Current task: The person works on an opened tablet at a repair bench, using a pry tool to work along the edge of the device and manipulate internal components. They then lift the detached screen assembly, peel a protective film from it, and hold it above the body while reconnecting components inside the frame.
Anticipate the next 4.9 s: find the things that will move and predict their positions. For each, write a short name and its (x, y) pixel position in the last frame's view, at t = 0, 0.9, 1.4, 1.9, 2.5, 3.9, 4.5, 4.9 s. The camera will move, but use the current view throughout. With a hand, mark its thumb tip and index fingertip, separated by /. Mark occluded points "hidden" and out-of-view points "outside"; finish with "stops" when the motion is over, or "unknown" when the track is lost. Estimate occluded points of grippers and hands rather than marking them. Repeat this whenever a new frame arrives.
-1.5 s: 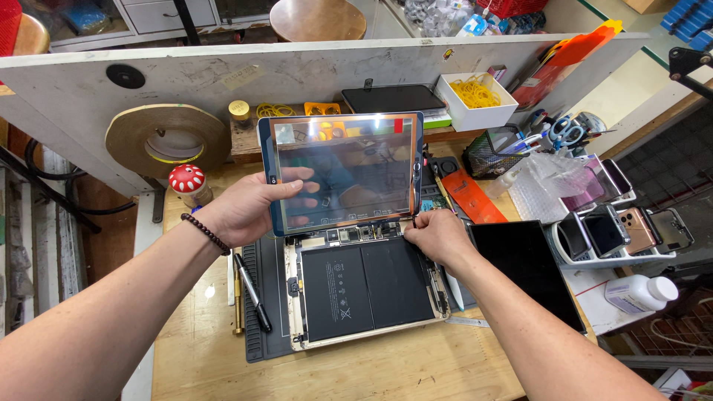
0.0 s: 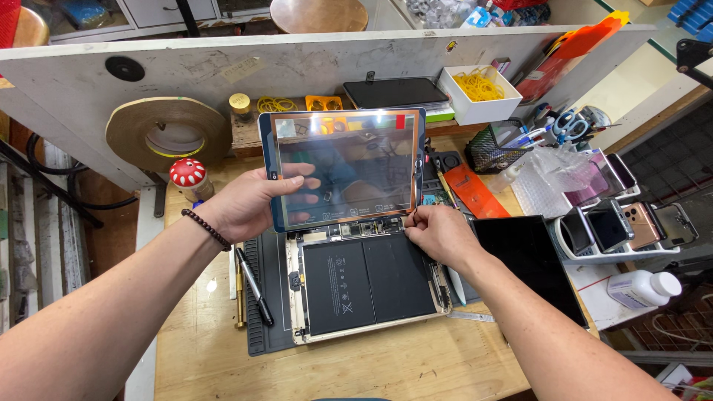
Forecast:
right hand: (409, 231)/(411, 228) (405, 229)/(410, 228) (406, 229)/(409, 226) (406, 230)/(409, 227) (407, 231)/(409, 226) (426, 223)/(431, 221) (434, 216)/(432, 213) (417, 221)/(419, 221)

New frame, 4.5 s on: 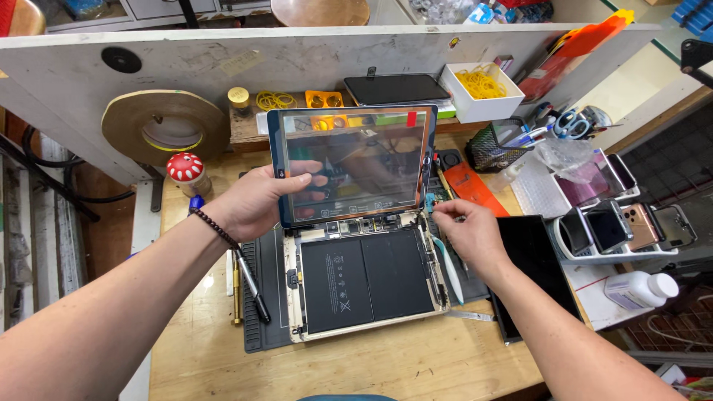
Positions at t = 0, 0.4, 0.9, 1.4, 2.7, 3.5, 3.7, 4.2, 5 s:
right hand: (433, 214)/(432, 211) (417, 219)/(419, 219) (418, 221)/(424, 211) (408, 229)/(407, 223) (410, 220)/(414, 222) (402, 228)/(411, 228) (402, 228)/(411, 227) (424, 233)/(423, 219) (436, 220)/(425, 213)

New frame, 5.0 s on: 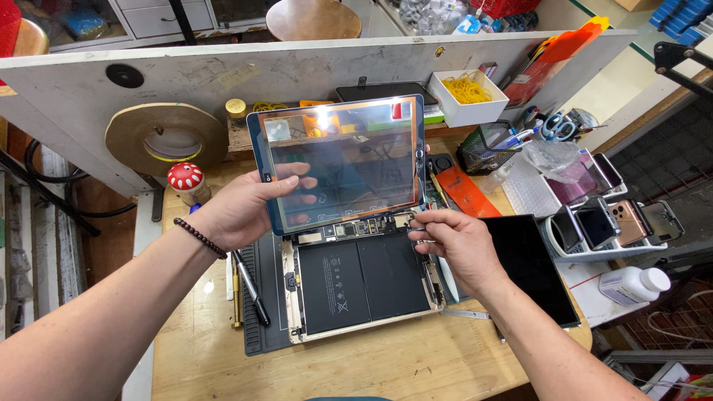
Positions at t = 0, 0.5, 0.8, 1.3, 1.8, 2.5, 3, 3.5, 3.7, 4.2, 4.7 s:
tablet glass screen panel: (340, 165) (343, 167) (347, 172) (354, 172) (354, 171) (347, 174) stops
left hand: (292, 179)/(307, 169) (297, 180)/(311, 170) (300, 184)/(316, 175) (306, 184)/(322, 175) (305, 183)/(320, 174) stops
right hand: (429, 223)/(418, 217) (418, 231)/(413, 219) (417, 227)/(408, 223) (419, 222)/(417, 223) (415, 221)/(414, 223) (405, 224)/(410, 228) (404, 226)/(409, 232) stops

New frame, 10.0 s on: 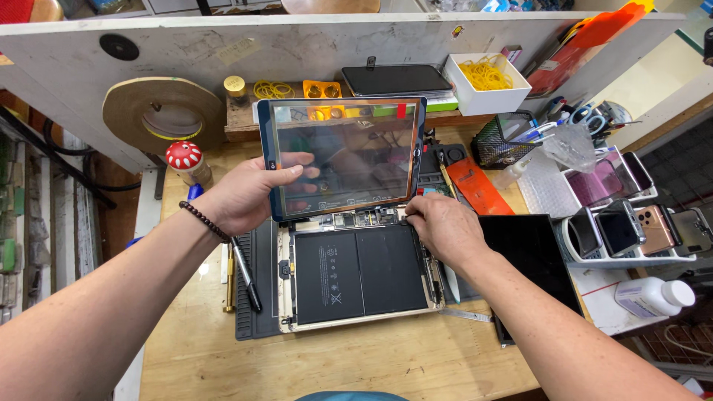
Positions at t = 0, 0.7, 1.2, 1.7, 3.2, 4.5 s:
left hand: (296, 169)/(311, 159) (280, 169)/(294, 159) stops
right hand: (411, 219)/(412, 215) (395, 221)/(396, 214) (397, 223)/(397, 217) (398, 224)/(399, 218) (394, 225)/(394, 219) (394, 221)/(392, 217)

